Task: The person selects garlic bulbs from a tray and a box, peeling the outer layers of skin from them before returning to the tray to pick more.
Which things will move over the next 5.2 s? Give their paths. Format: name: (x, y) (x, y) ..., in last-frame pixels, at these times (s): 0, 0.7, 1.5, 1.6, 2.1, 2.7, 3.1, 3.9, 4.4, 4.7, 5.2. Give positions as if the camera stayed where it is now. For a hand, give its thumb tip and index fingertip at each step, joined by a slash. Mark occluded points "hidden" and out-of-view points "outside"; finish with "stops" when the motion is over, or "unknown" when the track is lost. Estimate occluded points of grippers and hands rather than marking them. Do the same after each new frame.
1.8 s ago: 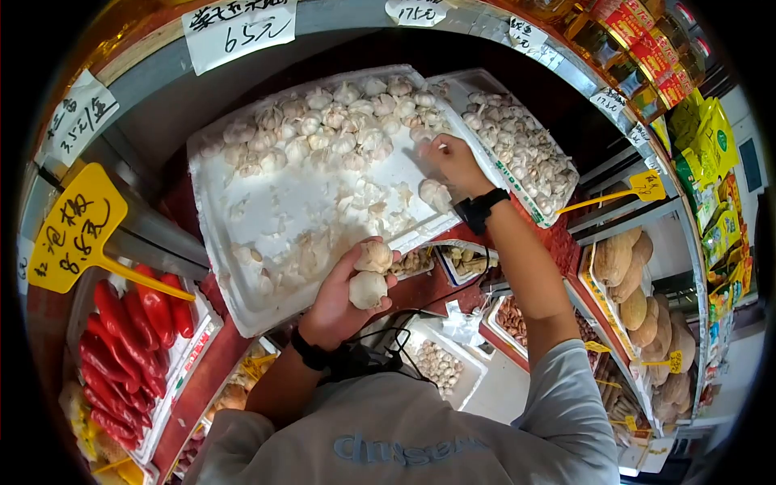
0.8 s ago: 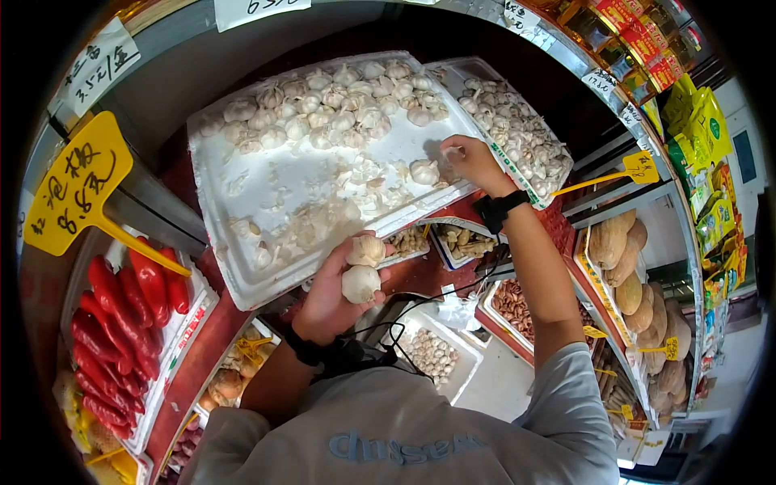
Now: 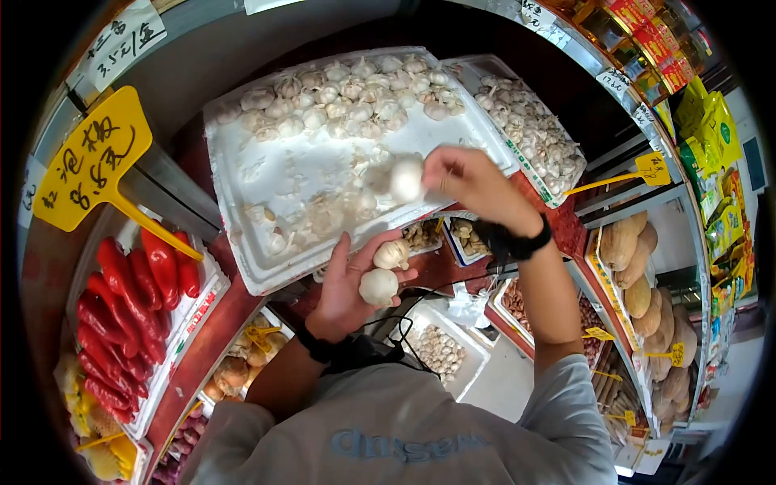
yellowish garlic bulb: (390, 255) (389, 270) (366, 229) (369, 230) (362, 254) (354, 255) (367, 257) (399, 275) (469, 315) (497, 363) (451, 382)
large white garlic bulb: (378, 287) (369, 300) (352, 267) (357, 268) (348, 296) (340, 298) (350, 297) (376, 310) (445, 340) (477, 380) (441, 381)
white garlic bulb: (406, 179) (358, 268) (330, 240) (333, 240) (327, 265) (322, 266) (333, 264) (365, 274) (441, 308) (479, 353) (446, 370)
pinkish white garlic bulb: (436, 110) (433, 103) (398, 239) (393, 248) (383, 275) (375, 276) (385, 280) (410, 299) (473, 337) (495, 380) (446, 389)
small garlic bulb: hidden hidden hidden hidden hidden (381, 85) (428, 95) (472, 149) (532, 303) (541, 379) (466, 425)
left hand: (344, 231)/(396, 228) (341, 240)/(382, 257) (316, 221)/(360, 197) (317, 225)/(367, 201) (314, 247)/(354, 224) (302, 245)/(343, 227) (317, 243)/(357, 229) (354, 252)/(395, 249) (442, 291)/(476, 299) (482, 341)/(505, 348) (452, 362)/(460, 375)
right hand: (427, 180)/(432, 178) (431, 105)/(440, 108) (418, 234)/(415, 229) (414, 256)/(411, 251) (394, 113)/(389, 110) (376, 81)/(377, 79) (422, 82)/(418, 83) (480, 133)/(458, 136) (544, 285)/(528, 293) (552, 368)/(539, 367) (474, 421)/(469, 419)

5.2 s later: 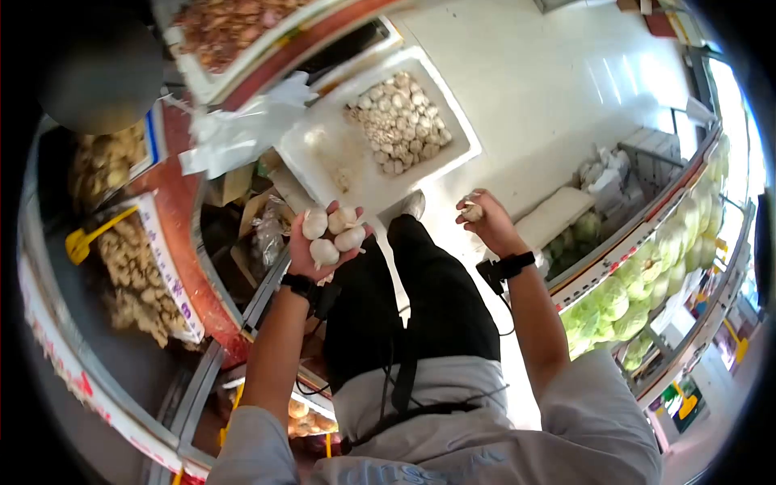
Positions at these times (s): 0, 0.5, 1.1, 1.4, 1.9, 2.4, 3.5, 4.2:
yellowish garlic bulb: (343, 219) (384, 156) (332, 136) (320, 137) (341, 149) (376, 123) hidden hidden
large white garlic bulb: (324, 252) (369, 172) (320, 156) (311, 158) (329, 168) (336, 169) (351, 174) (349, 170)
white garlic bulb: (315, 223) (368, 155) (315, 138) (304, 141) (325, 151) (330, 154) (351, 157) (352, 155)
pinkish white garlic bulb: (350, 239) (385, 169) (336, 148) (326, 148) (344, 160) (345, 156) (363, 161) (409, 124)
small garlic bulb: (470, 211) (412, 179) (402, 128) (394, 120) hidden hidden hidden hidden
left hand: (302, 206)/(335, 197) (364, 144)/(384, 144) (306, 130)/(329, 123) (295, 133)/(315, 123) (318, 141)/(342, 136) (323, 143)/(344, 139) (345, 146)/(364, 147) (346, 145)/(361, 151)
right hand: (473, 191)/(466, 192) (413, 171)/(407, 168) (398, 122)/(401, 123) (394, 115)/(398, 118) (363, 139)/(360, 134) (375, 129)/(377, 120) (365, 169)/(359, 152) (414, 126)/(413, 117)

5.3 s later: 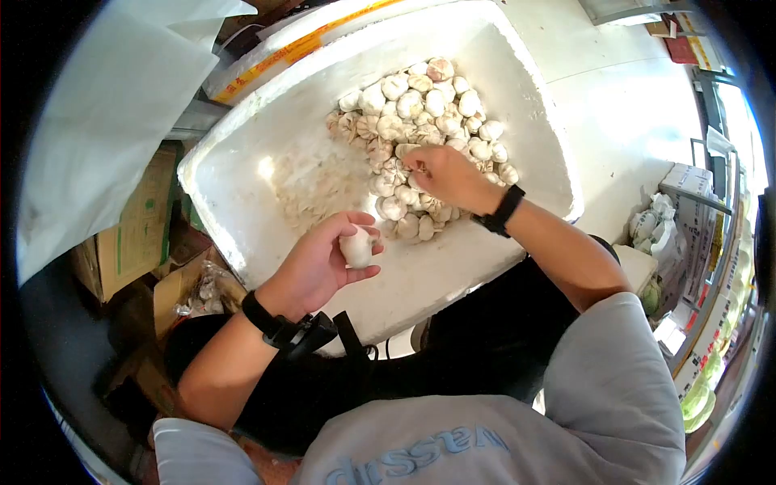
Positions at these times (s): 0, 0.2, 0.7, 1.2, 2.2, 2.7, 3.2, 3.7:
large white garlic bulb: (356, 246) (380, 234) (447, 169) hidden hidden hidden hidden hidden
left hand: (354, 219)/(373, 218) (366, 228)/(383, 215) (364, 223)/(381, 214) (349, 228)/(367, 224) (318, 220)/(332, 204) (385, 293)/(411, 281) unknown
right hand: (417, 180)/(404, 162) (382, 246)/(372, 214) (453, 184)/(448, 173) (446, 180)/(441, 170) (469, 161)/(458, 162) (500, 322)/(493, 305) unknown

